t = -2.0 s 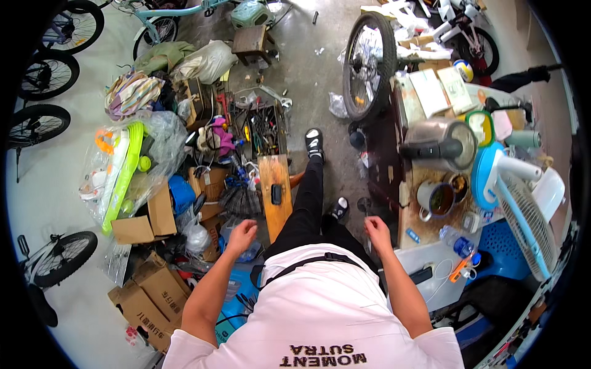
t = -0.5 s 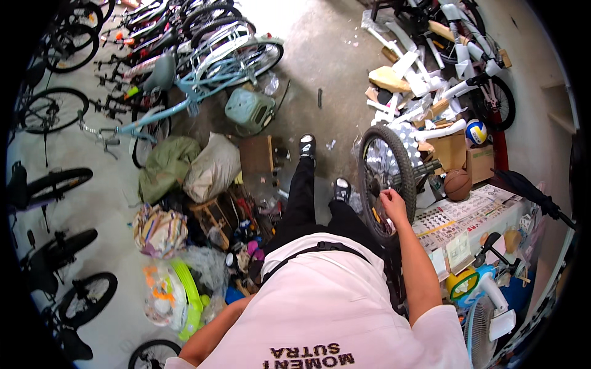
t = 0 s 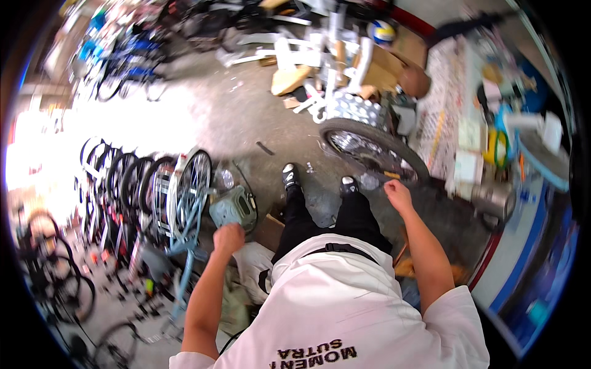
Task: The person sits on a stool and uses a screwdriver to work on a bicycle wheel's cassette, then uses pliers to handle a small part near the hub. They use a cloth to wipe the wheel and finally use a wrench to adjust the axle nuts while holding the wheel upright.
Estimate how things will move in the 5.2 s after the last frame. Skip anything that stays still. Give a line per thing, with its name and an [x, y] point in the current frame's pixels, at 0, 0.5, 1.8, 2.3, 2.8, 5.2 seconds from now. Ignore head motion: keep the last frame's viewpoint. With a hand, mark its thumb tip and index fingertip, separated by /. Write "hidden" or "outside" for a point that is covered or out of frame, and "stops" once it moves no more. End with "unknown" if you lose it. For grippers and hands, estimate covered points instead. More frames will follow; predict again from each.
left hand: [242, 231]/[236, 231] [367, 175]/[380, 166] [405, 141]/[418, 137] unknown
right hand: [385, 186]/[386, 186] [352, 230]/[352, 228] [268, 229]/[269, 228] [299, 251]/[299, 244] [328, 226]/[329, 226] [373, 190]/[372, 190]

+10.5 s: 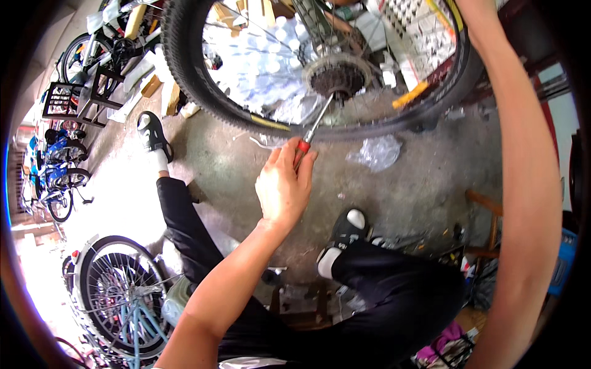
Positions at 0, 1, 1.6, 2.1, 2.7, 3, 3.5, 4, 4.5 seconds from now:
bicycle wheel with cassette: [331, 61] [320, 55] [322, 62] [320, 63] [324, 65] [326, 65] [321, 66] [322, 66] [322, 71]
red-handled screwdriver: [309, 137] [297, 123] [290, 127] [301, 127] [295, 129] [289, 125] [283, 123] [303, 132] [300, 132]
left hand: [308, 152]/[296, 143] [296, 142]/[285, 135] [290, 144]/[279, 136] [297, 146]/[288, 135] [296, 146]/[284, 135] [287, 138]/[277, 128] [282, 138]/[274, 124] [305, 151]/[294, 137] [300, 149]/[289, 134]

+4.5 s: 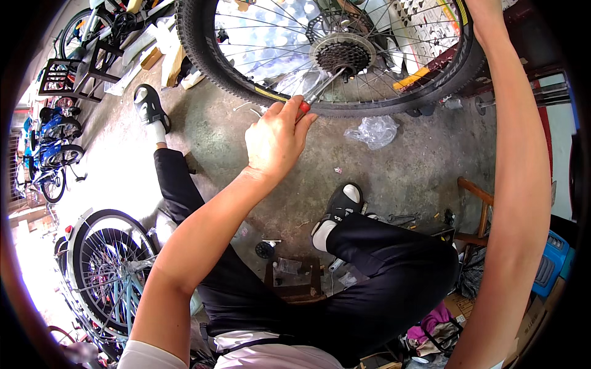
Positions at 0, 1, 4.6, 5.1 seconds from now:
bicycle wheel with cassette: [338, 44] hidden hidden [343, 31]
red-handled screwdriver: [311, 101] [307, 78] [329, 90] [333, 89]
left hand: [310, 117]/[300, 101] [297, 92]/[286, 85] [333, 101]/[321, 110] [336, 95]/[324, 103]

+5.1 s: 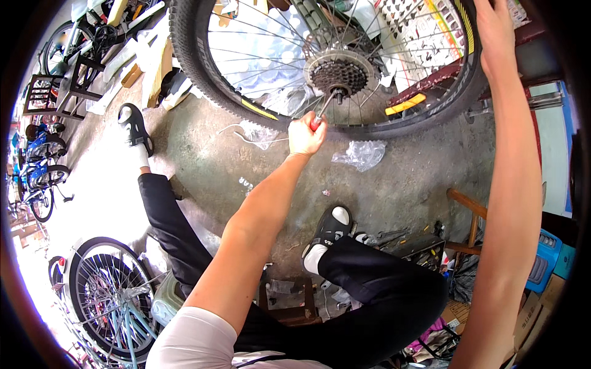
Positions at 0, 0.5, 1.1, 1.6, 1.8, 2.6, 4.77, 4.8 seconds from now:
bicycle wheel with cassette: [336, 57] [332, 58] [344, 65] [347, 69] [347, 63] [345, 67] [339, 64] [339, 64]
red-handled screwdriver: [321, 113] [309, 116] [319, 117] [328, 118] [326, 119] [305, 105] [258, 198] [258, 198]
left hand: [324, 118]/[312, 128] [310, 123]/[300, 127] [319, 123]/[310, 127] [326, 120]/[316, 124] [325, 126]/[315, 129] [294, 109]/[283, 110] [301, 236]/[304, 210] [303, 239]/[306, 213]
right hand: outside outside outside outside outside outside [378, 146]/[375, 108] [349, 187]/[343, 150]

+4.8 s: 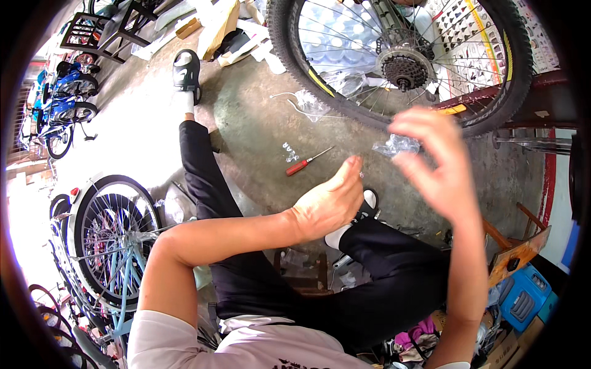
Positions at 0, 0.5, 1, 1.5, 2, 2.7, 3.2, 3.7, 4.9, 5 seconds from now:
red-handled screwdriver: [307, 162] [307, 162] [307, 162] [307, 162] [307, 162] [307, 162] [306, 158] [343, 132] [322, 145] [322, 145]
left hand: [345, 203]/[354, 180] [340, 210]/[341, 197] [345, 219]/[346, 206] [358, 234]/[362, 227] [350, 226]/[356, 218] [366, 227]/[367, 220] [302, 167]/[298, 157] [335, 143]/[328, 135] [287, 214]/[289, 208] [300, 206]/[301, 203]
right hand: [411, 152]/[412, 121] [350, 213]/[353, 196] [357, 212]/[361, 203] [365, 192]/[369, 193] [381, 168]/[379, 166] [380, 170]/[389, 167] [437, 141]/[443, 135] [465, 146]/[462, 141] [409, 272]/[411, 275] [415, 275]/[416, 278]

